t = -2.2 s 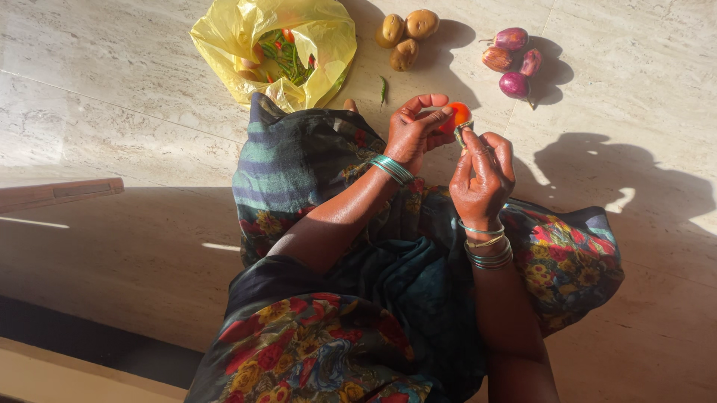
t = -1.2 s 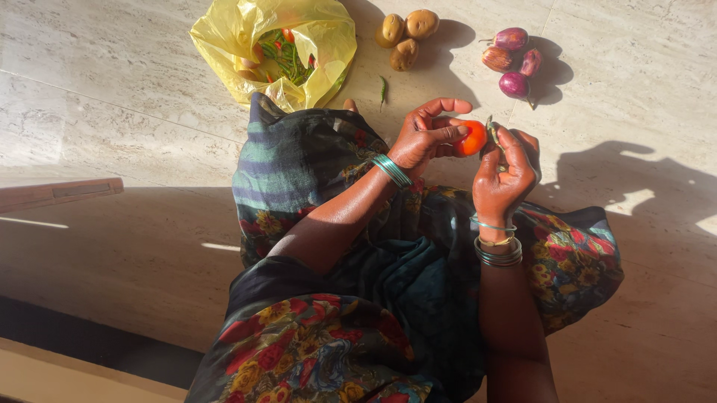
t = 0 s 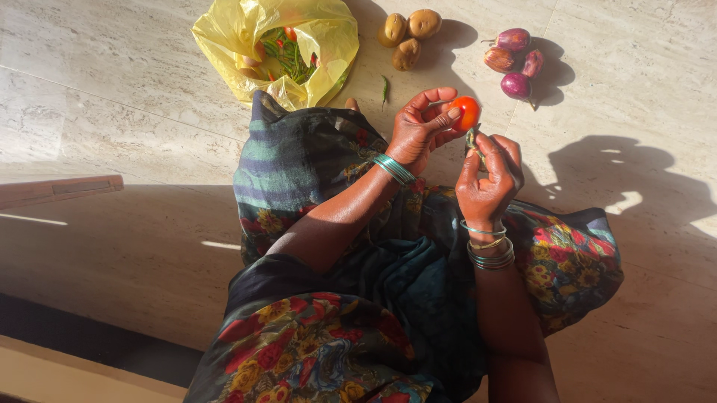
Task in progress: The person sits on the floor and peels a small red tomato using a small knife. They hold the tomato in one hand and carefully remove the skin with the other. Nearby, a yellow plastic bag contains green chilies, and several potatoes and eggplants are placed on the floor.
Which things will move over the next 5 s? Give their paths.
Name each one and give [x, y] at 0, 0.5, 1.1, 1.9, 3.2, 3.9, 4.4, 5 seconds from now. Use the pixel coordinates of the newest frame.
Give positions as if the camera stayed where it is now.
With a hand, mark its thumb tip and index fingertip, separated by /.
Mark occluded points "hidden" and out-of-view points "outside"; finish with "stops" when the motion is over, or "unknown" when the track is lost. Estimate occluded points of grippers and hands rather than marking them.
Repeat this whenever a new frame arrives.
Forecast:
small red tomato: [464, 113] [468, 121] [470, 137] [470, 137] [465, 114] [468, 123] [473, 136] [473, 131]
small green checked cloth: [473, 141] [479, 138] [490, 138] [490, 136] [478, 139] [480, 135] [496, 134] [494, 138]
left hand: [453, 112]/[451, 94] [463, 122]/[459, 102] [469, 139]/[468, 113] [467, 138]/[468, 111] [453, 113]/[452, 95] [464, 127]/[461, 103] [468, 139]/[469, 110] [466, 131]/[467, 107]
right hand: [474, 152]/[478, 134] [481, 151]/[484, 135] [493, 148]/[494, 131] [493, 145]/[496, 128] [477, 146]/[482, 132] [482, 148]/[486, 129] [493, 143]/[497, 130] [488, 141]/[493, 127]

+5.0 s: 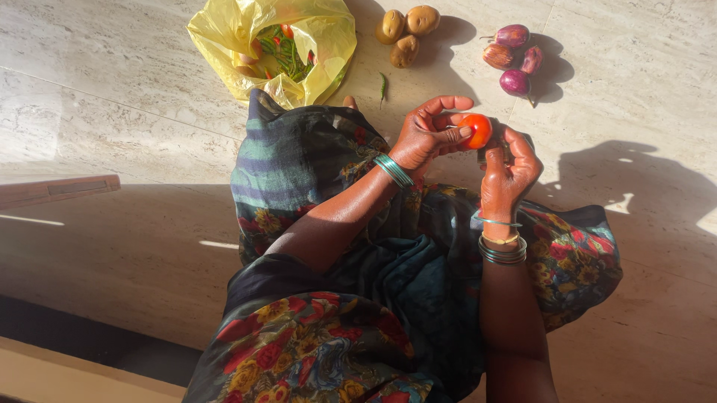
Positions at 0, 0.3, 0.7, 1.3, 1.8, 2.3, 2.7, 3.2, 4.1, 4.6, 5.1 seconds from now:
small red tomato: [475, 130] [473, 123] [469, 116] [470, 126] [468, 122] [472, 132] [474, 132] [473, 122] [465, 112] [470, 126] [472, 129]
small green checked cloth: [495, 137] [491, 141] [485, 140] [491, 137] [482, 135] [495, 136] [495, 137] [491, 143] [476, 142] [492, 138] [495, 133]
left hand: [468, 130]/[468, 105] [463, 122]/[463, 100] [459, 117]/[458, 97] [467, 127]/[463, 101] [466, 124]/[461, 99] [469, 136]/[466, 104] [468, 131]/[468, 103] [464, 122]/[463, 97] [458, 115]/[454, 94] [467, 129]/[464, 107] [466, 126]/[468, 111]
right hand: [490, 139]/[495, 126] [488, 142]/[494, 130] [482, 146]/[489, 130] [490, 147]/[495, 125] [484, 148]/[488, 128] [495, 144]/[498, 125] [498, 147]/[501, 126] [489, 145]/[493, 131] [477, 149]/[482, 133] [489, 142]/[495, 124] [492, 138]/[500, 122]

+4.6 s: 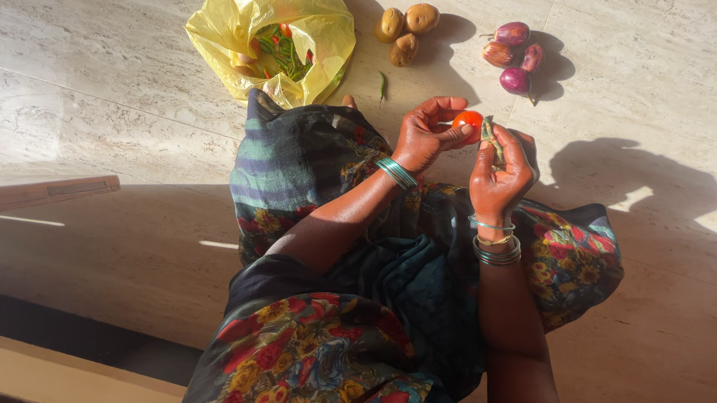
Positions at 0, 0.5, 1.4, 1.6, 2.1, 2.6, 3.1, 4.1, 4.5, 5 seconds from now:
small green checked cloth: [491, 138] [494, 133] [475, 142] [495, 140] [482, 142] [482, 139] [479, 147] [484, 144] [482, 152] [484, 151]
right hand: [488, 141]/[494, 124] [490, 138]/[498, 122] [471, 145]/[472, 134] [491, 140]/[494, 129] [477, 145]/[480, 133] [490, 139]/[489, 130] [486, 140]/[492, 132] [489, 136]/[491, 128] [485, 138]/[488, 131] [473, 144]/[482, 131]

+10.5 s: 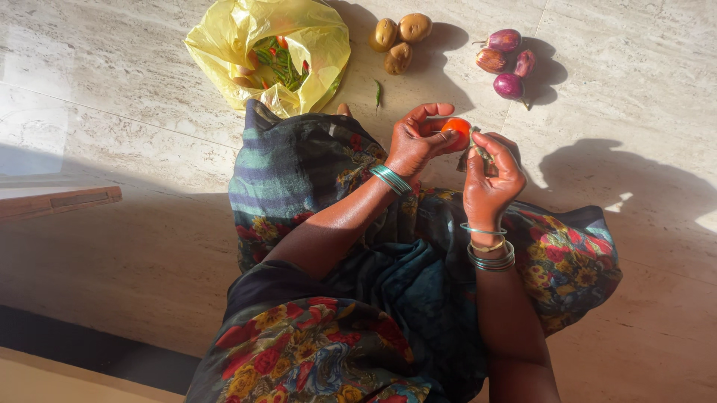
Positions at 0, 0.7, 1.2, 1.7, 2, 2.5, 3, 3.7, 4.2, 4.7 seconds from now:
small red tomato: [456, 133] [458, 137] [462, 136] [459, 132] [456, 133] [455, 130] [460, 138] [461, 133] [471, 149] hidden
small green checked cloth: [475, 151] [478, 151] [475, 157] [476, 155] [475, 153] [470, 153] [483, 154] [485, 149] [516, 146] [498, 149]
left hand: [454, 131]/[449, 109] [456, 137]/[454, 114] [458, 135]/[455, 109] [456, 132]/[451, 108] [455, 133]/[451, 112] [453, 131]/[449, 114] [459, 136]/[455, 114] [457, 129]/[455, 109] [475, 149]/[474, 130] [480, 136]/[493, 127]
right hand: [473, 150]/[475, 136] [477, 150]/[478, 135] [473, 146]/[479, 134] [473, 148]/[480, 137] [471, 151]/[476, 139] [463, 152]/[465, 140] [476, 146]/[485, 138] [486, 143]/[493, 132] [520, 134]/[531, 122] [500, 141]/[509, 131]

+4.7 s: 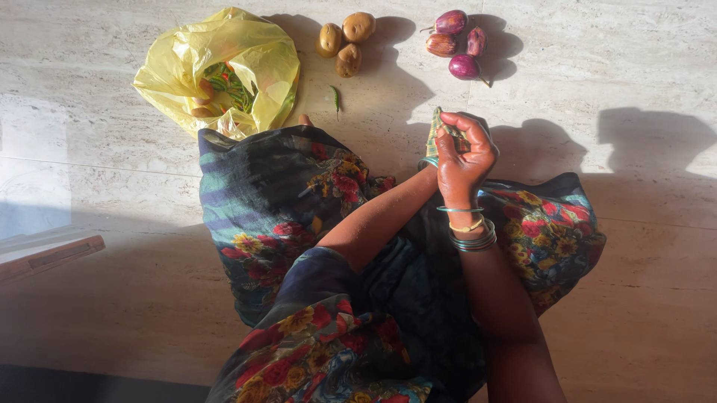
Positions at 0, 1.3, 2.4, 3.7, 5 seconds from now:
small green checked cloth: [441, 134] [449, 134] [432, 138] [430, 137] [421, 142]
yellow plastic bag of chilies: [220, 75] [220, 75] [239, 84] [235, 86] [242, 85]
left hand: [432, 124]/[444, 113] [425, 150]/[425, 135] [282, 84]/[287, 77] [260, 72]/[258, 66] [283, 83]/[278, 73]
right hand: [441, 126]/[446, 115] [448, 130]/[452, 119] [430, 128]/[434, 117] [429, 127]/[433, 116] [418, 133]/[422, 121]

